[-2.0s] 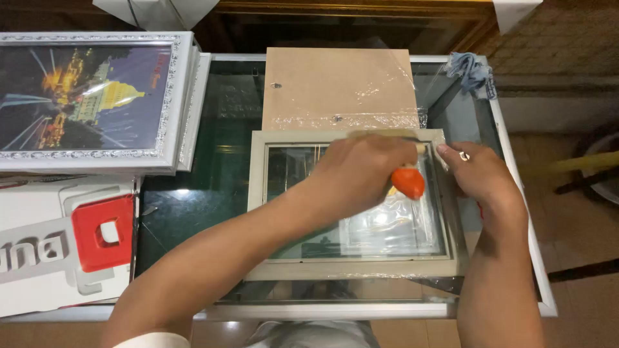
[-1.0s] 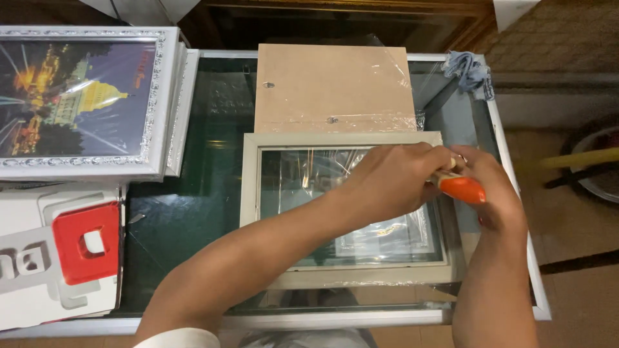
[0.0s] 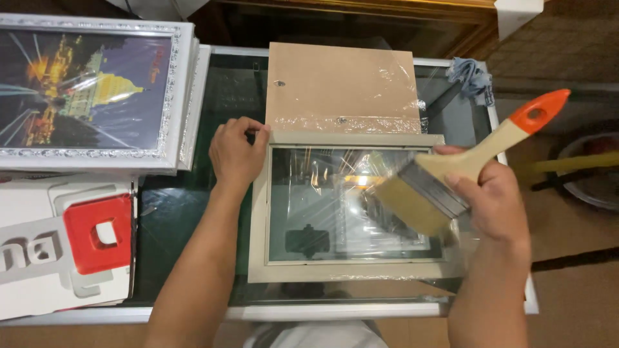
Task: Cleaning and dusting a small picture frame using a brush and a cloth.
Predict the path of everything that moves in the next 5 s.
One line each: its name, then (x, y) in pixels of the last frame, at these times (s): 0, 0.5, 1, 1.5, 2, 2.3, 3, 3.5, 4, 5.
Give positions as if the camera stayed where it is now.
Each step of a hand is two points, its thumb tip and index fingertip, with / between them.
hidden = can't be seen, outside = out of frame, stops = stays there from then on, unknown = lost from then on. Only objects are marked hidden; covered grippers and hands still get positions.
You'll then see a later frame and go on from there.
wide paintbrush with orange-tipped wooden handle: (458, 168) (357, 181) (518, 182) (341, 199) (485, 188) (336, 220) (479, 171) (486, 242) (403, 235) (403, 206)
right hand: (454, 180)/(444, 156) (364, 181)/(358, 162) (546, 177)/(541, 167) (361, 200)/(355, 187) (528, 184)/(532, 182) (356, 218)/(353, 213) (465, 177)/(472, 153) (482, 259)/(463, 239) (394, 253)/(385, 229) (396, 216)/(393, 192)

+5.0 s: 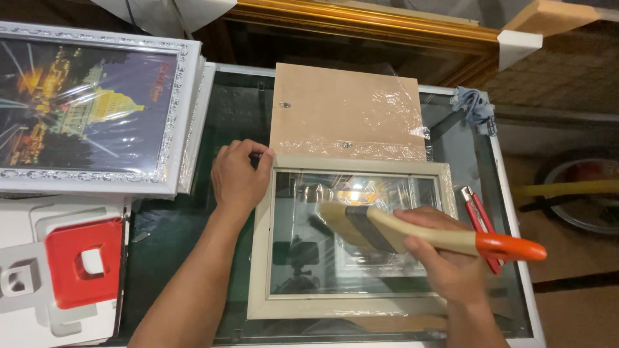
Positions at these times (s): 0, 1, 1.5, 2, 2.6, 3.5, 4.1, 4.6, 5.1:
wide paintbrush with orange-tipped wooden handle: (411, 233) (344, 283) (542, 259) (355, 229) (435, 186) (426, 206) (512, 193) (384, 262) (440, 210)
right hand: (404, 243)/(402, 218) (368, 306)/(355, 284) (553, 257)/(527, 258) (351, 220)/(349, 213) (459, 198)/(459, 177) (460, 215)/(454, 201) (547, 199)/(540, 193) (399, 246)/(392, 249) (475, 209)/(470, 203)

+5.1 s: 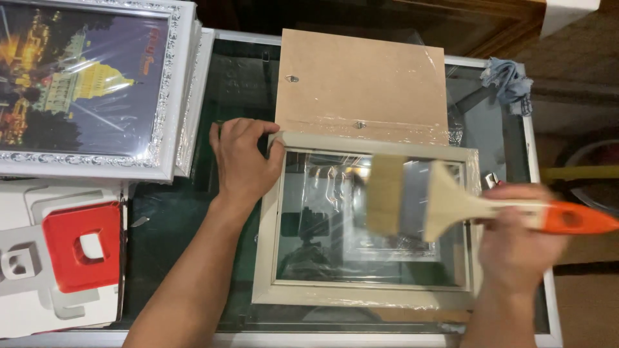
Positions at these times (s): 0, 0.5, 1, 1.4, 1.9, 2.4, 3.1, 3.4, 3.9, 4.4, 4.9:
wide paintbrush with orange-tipped wooden handle: (466, 205) (481, 175) (356, 311) (496, 167) (394, 280) (477, 218) (404, 232) (404, 242) (351, 294) (562, 202) (385, 196)
left hand: (277, 142)/(276, 133) (290, 146)/(281, 132) (295, 148)/(282, 134) (295, 148)/(283, 133) (295, 146)/(281, 134) (294, 147)/(281, 134) (296, 146)/(281, 133) (295, 148)/(283, 133) (294, 147)/(281, 133) (288, 140)/(280, 132) (278, 136)/(283, 132)
right hand: (508, 207)/(501, 199) (471, 183)/(486, 160) (360, 330)/(342, 313) (491, 186)/(495, 163) (405, 295)/(385, 283) (479, 239)/(469, 220) (399, 244)/(395, 228) (404, 259)/(395, 237) (342, 318)/(328, 301) (606, 199)/(585, 184) (416, 196)/(411, 184)

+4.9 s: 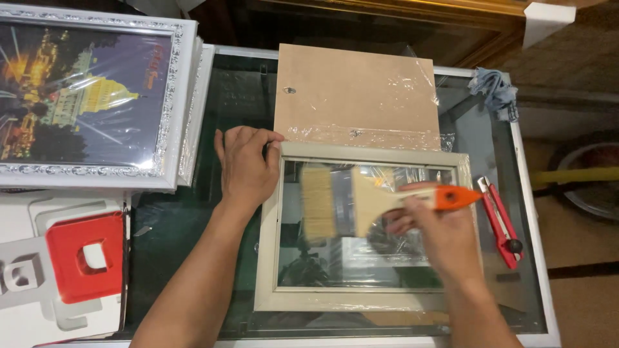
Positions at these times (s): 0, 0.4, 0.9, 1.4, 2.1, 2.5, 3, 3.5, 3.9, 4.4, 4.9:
wide paintbrush with orange-tipped wooden handle: (379, 201) (477, 197) (344, 241) (482, 208) (538, 232) (486, 192) (448, 237) (374, 317) (371, 201) (371, 310) (516, 240)
left hand: (276, 147)/(280, 142) (273, 146)/(279, 142) (295, 155)/(279, 144) (297, 153)/(281, 144) (294, 153)/(279, 145) (295, 155)/(280, 145) (294, 156)/(279, 145) (294, 153)/(278, 144) (268, 136)/(272, 131) (282, 145)/(274, 137) (283, 145)/(275, 141)
right hand: (409, 200)/(404, 189) (512, 202)/(508, 185) (363, 253)/(355, 235) (517, 211)/(512, 198) (581, 222)/(574, 219) (469, 195)/(479, 171) (434, 256)/(430, 248) (376, 339)/(358, 311) (367, 228)/(369, 194) (376, 330)/(368, 323) (537, 227)/(531, 233)

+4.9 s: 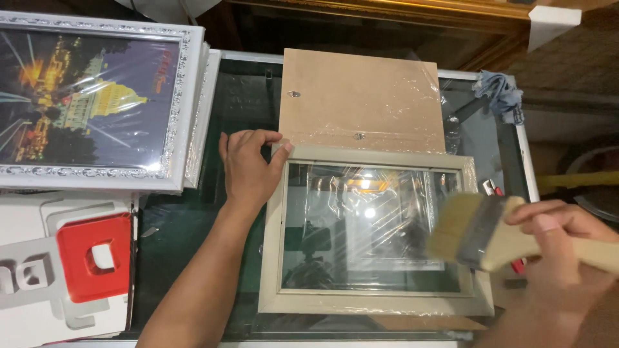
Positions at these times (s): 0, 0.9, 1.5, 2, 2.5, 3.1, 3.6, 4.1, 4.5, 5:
wide paintbrush with orange-tipped wooden handle: (522, 242) (511, 213) (499, 217) (369, 210) (512, 193) (493, 270) (464, 197) (389, 267) (404, 205) (384, 249)
right hand: (544, 228)/(537, 235) (530, 201)/(533, 209) (506, 224)/(501, 208) (375, 238)/(372, 209) (548, 208)/(547, 191) (506, 265)/(493, 267) (447, 204)/(452, 182) (389, 287)/(373, 270) (389, 214)/(394, 195) (382, 259)/(367, 242)

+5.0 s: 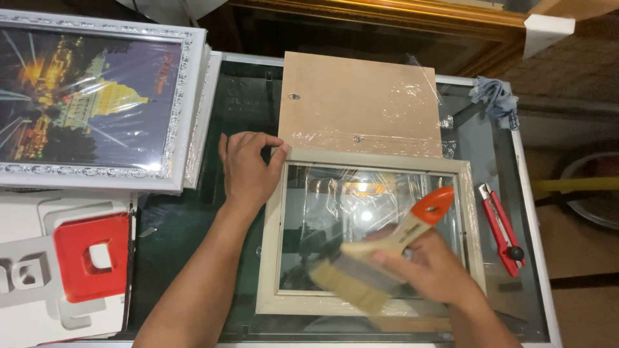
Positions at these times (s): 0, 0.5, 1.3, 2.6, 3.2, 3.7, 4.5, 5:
wide paintbrush with orange-tipped wooden handle: (382, 251) (388, 225) (343, 220) (348, 206) (363, 206) (379, 254) (277, 168) (470, 157)
left hand: (285, 149)/(279, 149) (284, 149)/(279, 150) (331, 248)/(327, 236) (322, 205)/(348, 192) (358, 219)/(362, 203) (371, 263)/(388, 245) (284, 171)/(277, 118) (490, 167)/(479, 143)
right hand: (380, 261)/(366, 244) (379, 239)/(372, 214) (423, 207)/(428, 192) (458, 179)/(461, 161) (460, 184)/(460, 156) (460, 186)/(460, 157) (460, 182)/(459, 154) (493, 157)/(470, 176)

